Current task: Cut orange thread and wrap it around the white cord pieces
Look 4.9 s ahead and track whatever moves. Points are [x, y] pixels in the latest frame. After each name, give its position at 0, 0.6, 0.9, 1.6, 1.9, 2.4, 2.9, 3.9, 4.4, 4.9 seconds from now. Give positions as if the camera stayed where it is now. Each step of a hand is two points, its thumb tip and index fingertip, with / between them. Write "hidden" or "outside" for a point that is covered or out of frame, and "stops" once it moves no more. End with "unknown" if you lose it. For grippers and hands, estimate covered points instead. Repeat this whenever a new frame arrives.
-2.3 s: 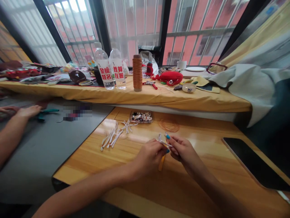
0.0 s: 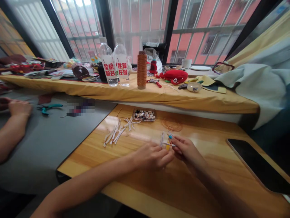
long white cord bundle: [168, 144] [169, 145] [169, 146] [168, 144] [171, 141] [170, 143] [172, 141] [169, 133] [175, 155] [167, 134]
left hand: [168, 158]/[167, 157] [165, 152]/[164, 152] [166, 146]/[168, 149] [168, 148]/[175, 148] [174, 151]/[175, 138] [167, 147]/[168, 128] [163, 147]/[175, 139] [162, 134]/[163, 140] [167, 154]/[168, 154] [163, 137]/[162, 141]
right hand: [169, 137]/[171, 144] [168, 140]/[170, 147] [169, 138]/[173, 147] [172, 136]/[171, 143] [173, 134]/[172, 140] [169, 139]/[173, 146] [170, 138]/[175, 146] [168, 148]/[165, 149] [169, 143]/[168, 149] [167, 145]/[168, 150]

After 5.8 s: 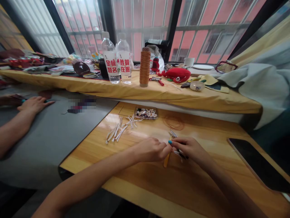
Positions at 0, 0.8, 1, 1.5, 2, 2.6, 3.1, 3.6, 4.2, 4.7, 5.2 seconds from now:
long white cord bundle: [176, 151] [178, 158] [180, 152] [172, 146] [167, 142] [170, 139] [169, 135] [169, 133] [170, 134] [167, 133] [168, 133]
left hand: [169, 150]/[166, 149] [171, 155]/[168, 156] [170, 150]/[171, 150] [168, 145]/[167, 145] [160, 141]/[168, 147] [168, 142]/[170, 145] [167, 135]/[169, 140] [164, 134]/[164, 136] [170, 141]/[172, 141] [165, 133]/[170, 136] [165, 137]/[169, 134]
right hand: [170, 141]/[171, 150] [169, 146]/[172, 155] [167, 147]/[171, 156] [173, 145]/[170, 143] [175, 142]/[168, 144] [173, 138]/[170, 143] [172, 136]/[168, 138] [173, 134]/[169, 135] [174, 136]/[169, 133] [172, 137]/[167, 135] [172, 137]/[167, 133]

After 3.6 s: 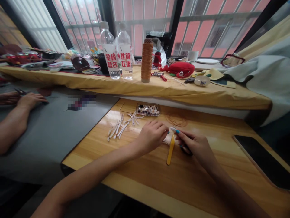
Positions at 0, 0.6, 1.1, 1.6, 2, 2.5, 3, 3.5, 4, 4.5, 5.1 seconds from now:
long white cord bundle: [172, 130] [174, 131] [171, 130] [171, 130] [170, 131] [169, 131] [168, 130] [170, 130] [170, 130] [169, 130] [166, 130]
left hand: [168, 131]/[167, 133] [174, 138]/[175, 139] [168, 130]/[174, 133] [169, 135]/[173, 131] [170, 132]/[171, 133] [167, 129]/[168, 131] [165, 126]/[165, 129] [164, 132]/[170, 131] [165, 133]/[169, 132] [164, 132]/[169, 129] [164, 132]/[168, 130]

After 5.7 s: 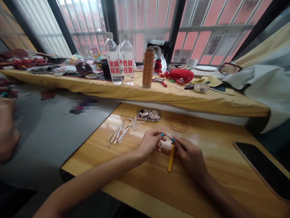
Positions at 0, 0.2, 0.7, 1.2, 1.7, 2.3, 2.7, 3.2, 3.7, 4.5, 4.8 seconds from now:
long white cord bundle: [168, 137] [168, 137] [170, 140] [168, 138] [169, 139] [169, 141] [169, 141] [172, 140] [173, 138] [181, 144] [174, 152]
left hand: [164, 135]/[166, 136] [165, 135]/[166, 135] [167, 146]/[171, 143] [165, 142]/[166, 140] [168, 144]/[169, 142] [168, 143]/[171, 141] [168, 142]/[169, 142] [172, 143]/[174, 143] [169, 143]/[174, 142] [166, 148]/[172, 147] [164, 143]/[167, 147]
right hand: [175, 141]/[169, 139] [175, 141]/[169, 139] [174, 141]/[170, 139] [174, 142]/[170, 140] [175, 143]/[170, 139] [174, 143]/[170, 141] [172, 144]/[169, 141] [177, 139]/[176, 139] [179, 136]/[178, 137] [180, 135]/[180, 137] [182, 135]/[182, 138]

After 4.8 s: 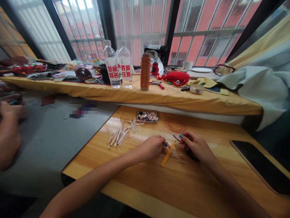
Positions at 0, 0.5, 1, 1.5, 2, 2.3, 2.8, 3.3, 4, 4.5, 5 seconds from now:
long white cord bundle: [173, 152] [167, 146] [167, 142] [168, 139] [168, 140] [170, 136] [165, 140] [163, 151] [163, 146] [156, 149] [146, 152]
short white cord piece: hidden hidden [161, 148] [161, 148] [161, 148] [161, 148] [161, 148] [169, 147] [167, 142] [171, 141] [175, 133]
left hand: [163, 144]/[166, 148] [161, 143]/[164, 146] [158, 141]/[161, 143] [157, 142]/[160, 143] [158, 142]/[160, 145] [159, 137]/[162, 141] [157, 140]/[158, 143] [160, 147]/[164, 149] [162, 143]/[160, 143] [167, 142]/[167, 144] [164, 138]/[164, 140]
right hand: [180, 136]/[180, 138] [188, 134]/[186, 136] [191, 131]/[192, 136] [193, 129]/[195, 133] [194, 131]/[197, 133] [198, 128]/[199, 129] [185, 131]/[185, 130] [167, 148]/[169, 146] [170, 150]/[163, 148] [169, 142]/[166, 145] [173, 141]/[170, 140]

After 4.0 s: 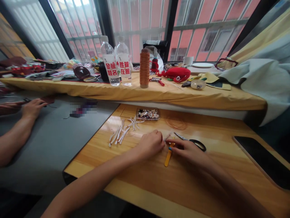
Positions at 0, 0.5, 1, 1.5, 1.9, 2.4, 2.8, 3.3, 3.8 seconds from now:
long white cord bundle: [164, 143] [157, 146] [147, 150] stops
short white cord piece: [168, 139] [172, 138] [176, 130] [174, 132] [170, 136] [172, 137] [171, 138] [169, 137] [170, 135]
left hand: [163, 140]/[161, 140] [168, 139]/[168, 141] [165, 135]/[165, 137] [141, 120]/[143, 119] [164, 130]/[167, 125] [167, 133]/[170, 133] [166, 135]/[168, 136] [166, 133]/[167, 136] [166, 129]/[168, 136]
right hand: [171, 147]/[164, 145] [170, 139]/[167, 142] [174, 138]/[171, 137] [174, 140]/[170, 143] [172, 139]/[169, 143] [175, 140]/[171, 144] [173, 138]/[171, 146] [171, 139]/[165, 134] [171, 140]/[164, 140]

